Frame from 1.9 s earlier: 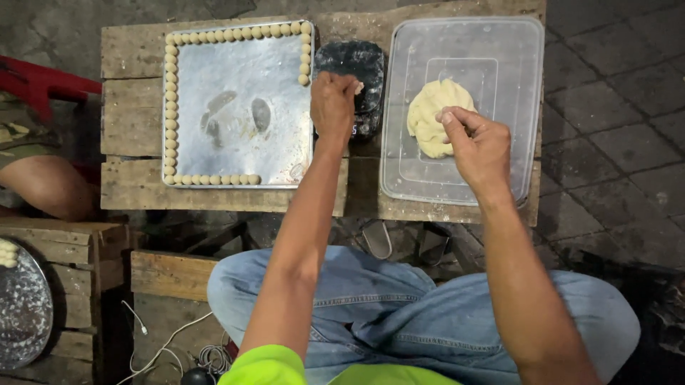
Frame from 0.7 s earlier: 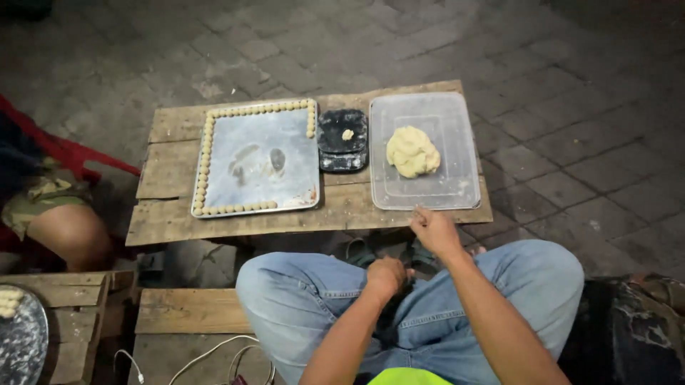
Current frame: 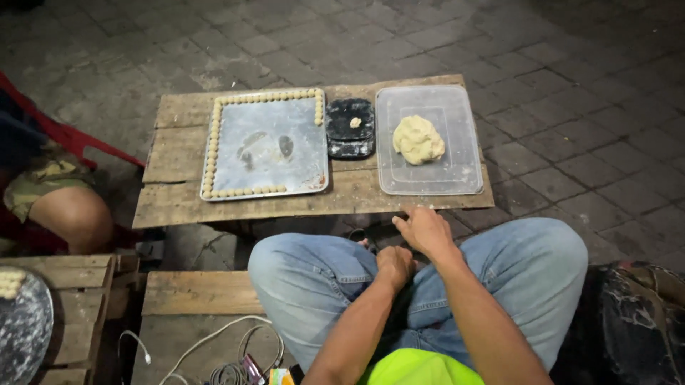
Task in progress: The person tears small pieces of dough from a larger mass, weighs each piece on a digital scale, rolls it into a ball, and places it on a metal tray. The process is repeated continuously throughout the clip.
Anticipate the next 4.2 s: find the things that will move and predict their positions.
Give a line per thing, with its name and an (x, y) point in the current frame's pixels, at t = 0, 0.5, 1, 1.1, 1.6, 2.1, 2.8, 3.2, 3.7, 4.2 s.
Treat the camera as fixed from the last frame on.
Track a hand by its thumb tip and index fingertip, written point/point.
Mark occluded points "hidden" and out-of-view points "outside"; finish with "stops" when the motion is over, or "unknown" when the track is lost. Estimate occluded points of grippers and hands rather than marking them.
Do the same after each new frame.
small dough piece: (355, 123) (355, 123) (355, 123) (355, 123) (357, 122) (397, 144) (402, 143) (392, 142) (397, 128) hidden
left hand: (416, 260)/(402, 263) (415, 261)/(408, 264) (346, 177)/(344, 180) (339, 145)/(338, 147) (356, 117)/(352, 116) (399, 140)/(395, 135) (399, 134)/(401, 140) (395, 136)/(393, 137) (392, 118)/(394, 115) (387, 108)/(414, 109)
right hand: (396, 220)/(402, 214) (403, 217)/(406, 212) (417, 173)/(413, 163) (416, 167)/(413, 157) (411, 161)/(413, 157) (400, 140)/(401, 136) (405, 138)/(408, 129) (396, 143)/(397, 131) (397, 125)/(401, 120) (397, 136)/(389, 109)

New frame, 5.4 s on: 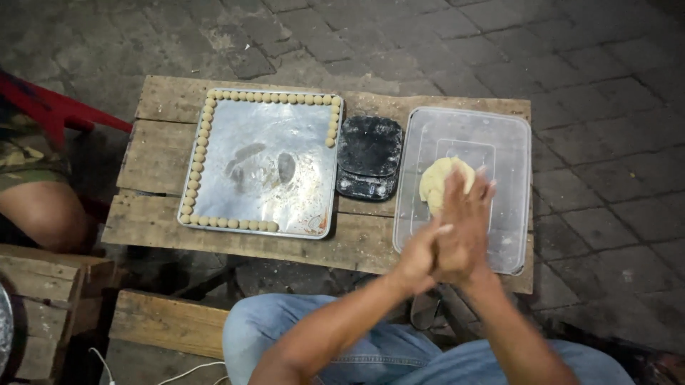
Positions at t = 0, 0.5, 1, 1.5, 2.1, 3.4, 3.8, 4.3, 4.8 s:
small dough piece: hidden hidden (408, 208) (269, 213) hidden hidden hidden (276, 232) (276, 232)
left hand: (451, 260)/(455, 221) (416, 241)/(408, 200) (415, 215)/(415, 199) (284, 210)/(279, 198) (279, 233)/(283, 230) (327, 144)/(330, 132) (326, 146)/(326, 136) (339, 203)/(320, 190) (317, 211)/(316, 214)
right hand: (445, 219)/(450, 172) (435, 224)/(441, 171) (453, 205)/(462, 166) (471, 254)/(483, 221) (452, 269)/(457, 249) (445, 260)/(449, 243) (446, 260)/(450, 243) (462, 252)/(467, 240) (464, 255)/(468, 243)

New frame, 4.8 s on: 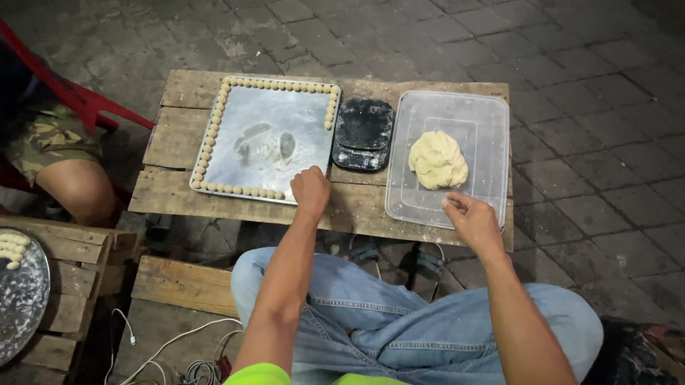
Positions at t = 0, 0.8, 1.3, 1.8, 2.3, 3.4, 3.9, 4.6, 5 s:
small dough piece: hidden hidden hidden (468, 175) (437, 179) (432, 169) (433, 169) (426, 165) (419, 159)
left hand: (319, 181)/(318, 184) (433, 186)/(443, 164) (437, 190)/(455, 168) (442, 197)/(450, 169) (437, 190)/(438, 171) (427, 168)/(433, 166) (421, 164)/(434, 164) (421, 164)/(425, 161) (420, 160)/(422, 157)
right hand: (445, 205)/(450, 197) (446, 188)/(464, 173) (450, 176)/(461, 174) (466, 176)/(473, 168) (440, 181)/(445, 172) (436, 171)/(440, 168) (455, 172)/(449, 173) (447, 165)/(449, 160) (455, 167)/(460, 146)

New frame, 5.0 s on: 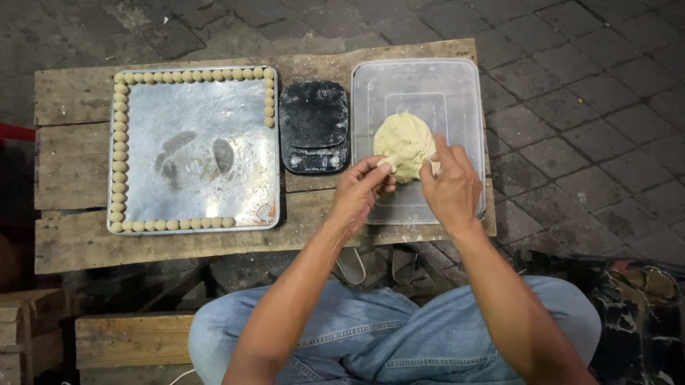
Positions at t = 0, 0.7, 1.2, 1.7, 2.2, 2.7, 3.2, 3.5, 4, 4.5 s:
small dough piece: (386, 164) (382, 162) (392, 163) (393, 168) (397, 169) (392, 166) (376, 158) (317, 115) stops
left hand: (388, 166)/(389, 158) (385, 163)/(385, 157) (391, 167)/(391, 158) (399, 173)/(389, 160) (397, 174)/(390, 157) (393, 168)/(388, 158) (378, 157)/(371, 148) (322, 115)/(314, 113) (275, 115)/(264, 106) (281, 116)/(273, 107)
right hand: (430, 165)/(433, 139) (407, 179)/(415, 144) (405, 163)/(402, 150) (404, 166)/(399, 164) (407, 163)/(407, 161) (396, 174)/(397, 160) (404, 165)/(414, 143) (407, 159)/(415, 143) (421, 149)/(426, 136) (423, 148)/(429, 136)

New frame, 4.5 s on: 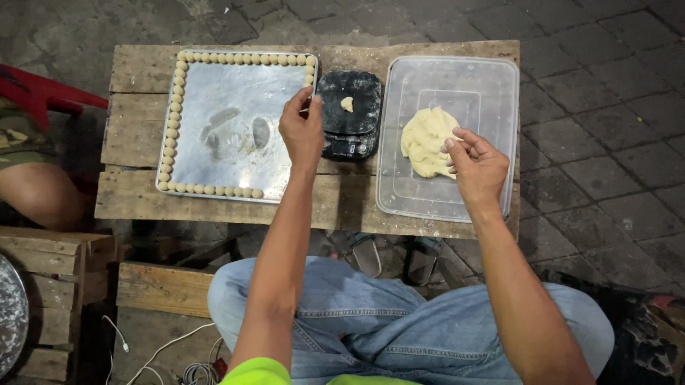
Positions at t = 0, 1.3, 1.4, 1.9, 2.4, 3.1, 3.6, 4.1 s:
small dough piece: (347, 104) (409, 162) (408, 163) (414, 150) (415, 159) hidden hidden hidden
left hand: (317, 98)/(310, 89) (403, 157)/(402, 151) (403, 158)/(401, 155) (411, 158)/(409, 158) (406, 150)/(407, 143) (395, 151)/(423, 176) (437, 208)/(443, 184) (427, 184)/(446, 174)
right hand: (449, 141)/(456, 130) (413, 169)/(417, 158) (414, 169)/(418, 153) (413, 162)/(417, 158) (410, 163)/(412, 157) (396, 201)/(388, 154) (423, 215)/(437, 155) (399, 196)/(417, 146)

